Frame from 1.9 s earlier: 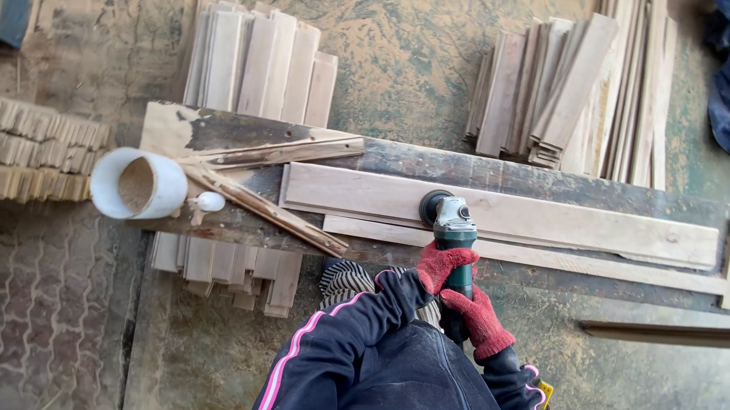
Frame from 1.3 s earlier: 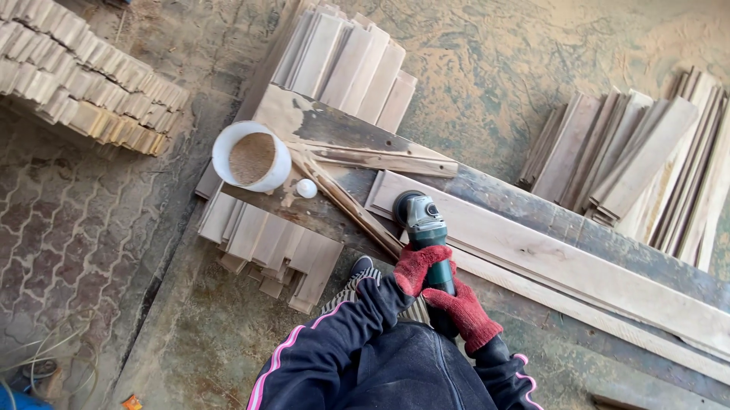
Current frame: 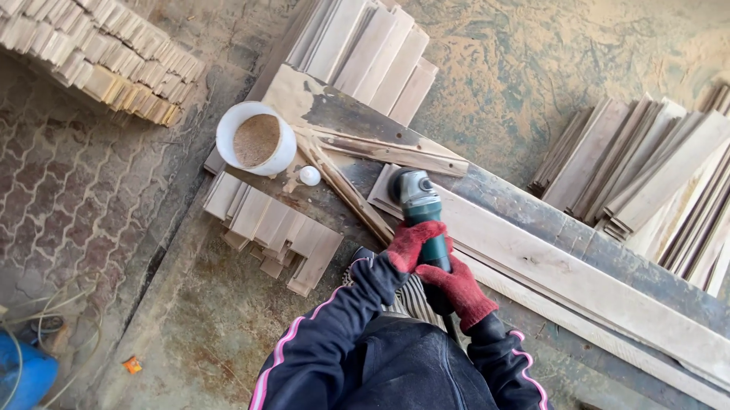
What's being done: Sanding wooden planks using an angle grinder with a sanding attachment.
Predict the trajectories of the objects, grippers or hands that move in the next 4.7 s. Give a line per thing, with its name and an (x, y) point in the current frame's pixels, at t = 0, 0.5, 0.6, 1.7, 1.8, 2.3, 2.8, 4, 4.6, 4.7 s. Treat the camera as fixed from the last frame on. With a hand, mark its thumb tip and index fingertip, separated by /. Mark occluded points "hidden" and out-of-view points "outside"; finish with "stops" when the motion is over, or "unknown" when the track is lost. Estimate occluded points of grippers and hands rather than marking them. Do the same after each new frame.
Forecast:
green and silver angle grinder: (424, 221) (531, 285) (519, 277) (531, 276) (536, 279) (426, 237) (453, 245) (574, 311) (558, 303) (575, 307)
left hand: (449, 230)/(442, 227) (546, 304)/(542, 292) (535, 298)/(529, 285) (544, 291)/(533, 277) (552, 295)/(536, 282) (450, 246)/(439, 242) (467, 254)/(461, 255) (594, 331)/(575, 313) (584, 324)/(564, 307) (593, 328)/(575, 311)
right hand: (416, 273)/(429, 272) (507, 329)/(500, 329) (496, 322)/(490, 322) (503, 311)/(506, 321) (503, 314)/(507, 323) (410, 287)/(424, 285) (439, 289)/(447, 290) (555, 353)/(556, 355) (537, 346)/(540, 348) (552, 347)/(553, 351)

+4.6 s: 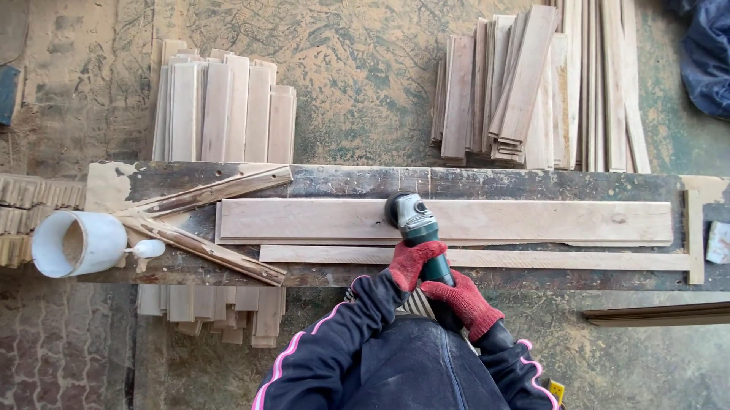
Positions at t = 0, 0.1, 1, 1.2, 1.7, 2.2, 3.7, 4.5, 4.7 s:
green and silver angle grinder: (423, 240) (443, 235) (463, 243) (437, 247) (443, 253) (456, 248) (390, 233) (345, 236) (404, 238)
left hand: (449, 247)/(439, 239) (463, 246)/(452, 238) (479, 255)/(474, 246) (453, 261)/(449, 252) (461, 268)/(456, 256) (472, 261)/(468, 253) (403, 243)/(401, 237) (356, 247)/(359, 239) (410, 253)/(413, 246)
right hand: (415, 290)/(429, 288) (433, 283)/(444, 285) (459, 289)/(458, 285) (438, 300)/(439, 291) (444, 306)/(446, 298) (452, 295)/(453, 294) (395, 281)/(400, 277) (346, 283)/(351, 280) (399, 285)/(401, 286)

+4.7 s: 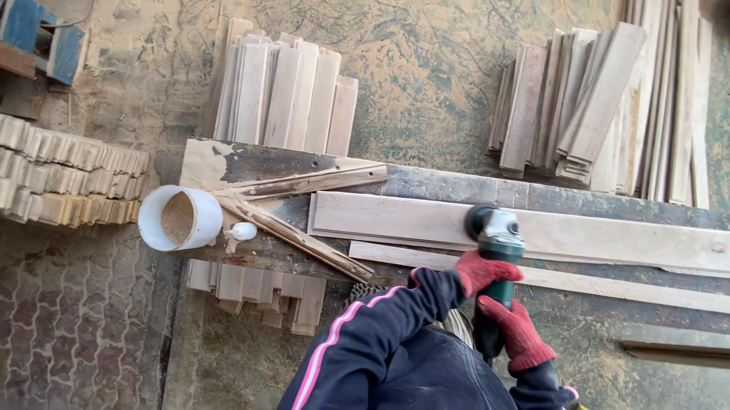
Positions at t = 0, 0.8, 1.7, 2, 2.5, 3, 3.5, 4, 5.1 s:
green and silver angle grinder: (498, 257) (363, 234) (693, 387) outside outside outside outside outside hidden
long wide pale wooden plank: (530, 233) (530, 233) (511, 230) (537, 192) (687, 106) (640, 32) (495, 220) (526, 229) (526, 229)
left hand: (515, 276)/(507, 266) (384, 238)/(379, 234) (541, 257)/(564, 197) (552, 229)/(549, 179) (698, 117)/(669, 105) (626, 7)/outside (487, 226)/(483, 223) (517, 221)/(498, 208) (347, 225)/(315, 202)
right hand: (488, 304)/(485, 303) (356, 274)/(369, 268) (658, 400)/(655, 366) outside outside outside/(687, 392) outside/(686, 380) (702, 400)/(686, 366) unknown

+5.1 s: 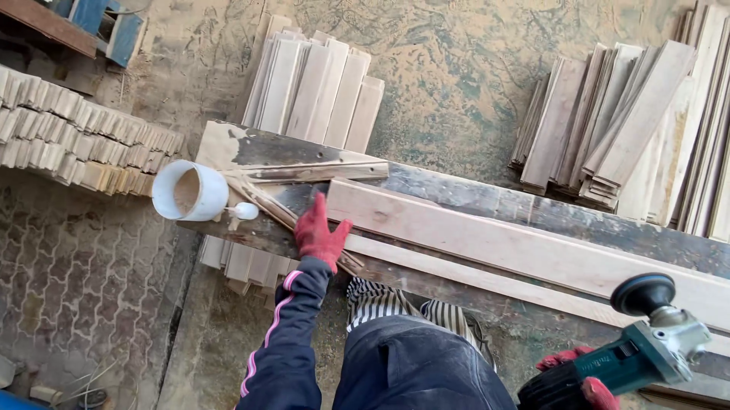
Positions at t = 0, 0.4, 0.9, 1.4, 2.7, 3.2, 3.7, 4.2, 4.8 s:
green and silver angle grinder: hidden (510, 317) (441, 273) (467, 287) (433, 260) (392, 244) (370, 233) (356, 239) (367, 236)
left hand: (352, 226)/(325, 199) (347, 224)/(344, 211) (447, 303)/(452, 288) (474, 314)/(477, 299) (443, 280)/(444, 270) (403, 262)/(405, 254) (382, 250)/(386, 245) (370, 255)/(374, 252) (382, 251)/(385, 246)

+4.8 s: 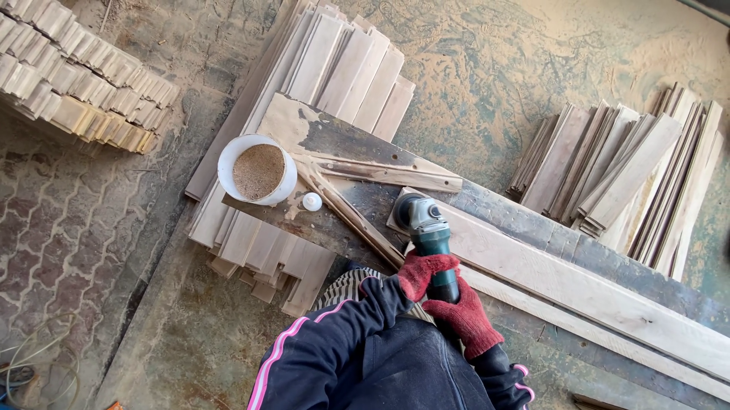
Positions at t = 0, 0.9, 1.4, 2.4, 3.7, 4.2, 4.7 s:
green and silver angle grinder: (432, 246) (443, 245) (449, 242) (462, 243) (549, 305) (456, 265) (455, 266)
left hand: (453, 264)/(451, 258) (460, 266)/(459, 262) (473, 264)/(466, 253) (480, 263)/(474, 254) (566, 328)/(558, 319) (473, 285)/(472, 279) (484, 285)/(471, 273)
right hand: (431, 307)/(437, 285) (437, 307)/(444, 284) (432, 300)/(448, 284) (444, 298)/(456, 283) (523, 352)/(527, 347) (447, 323)/(455, 301) (442, 326)/(459, 312)

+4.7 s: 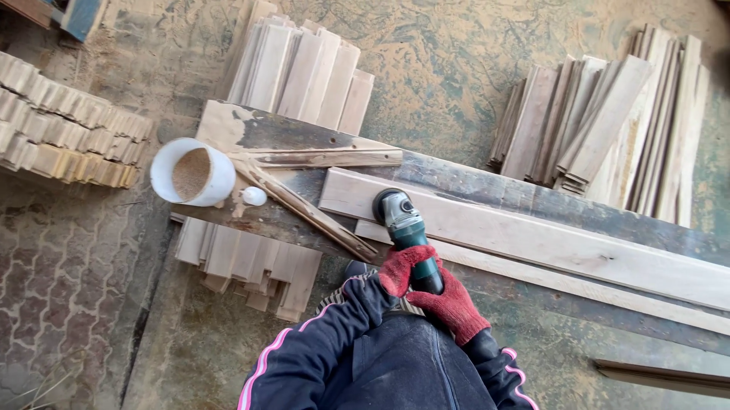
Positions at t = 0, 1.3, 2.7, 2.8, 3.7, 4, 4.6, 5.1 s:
green and silver angle grinder: (411, 239) (515, 261) (478, 244) (456, 237) (427, 221) (383, 209) (489, 251) (397, 227)
left hand: (439, 253)/(430, 244) (529, 280)/(520, 272) (493, 261)/(487, 253) (473, 253)/(467, 246) (449, 232)/(438, 224) (409, 215)/(400, 211) (505, 267)/(497, 259) (417, 239)/(415, 235)
right hand: (400, 299)/(422, 284) (494, 311)/(499, 307) (460, 297)/(469, 291) (446, 292)/(454, 282) (416, 280)/(436, 271) (379, 271)/(400, 257) (474, 304)/(479, 298) (410, 277)/(414, 267)

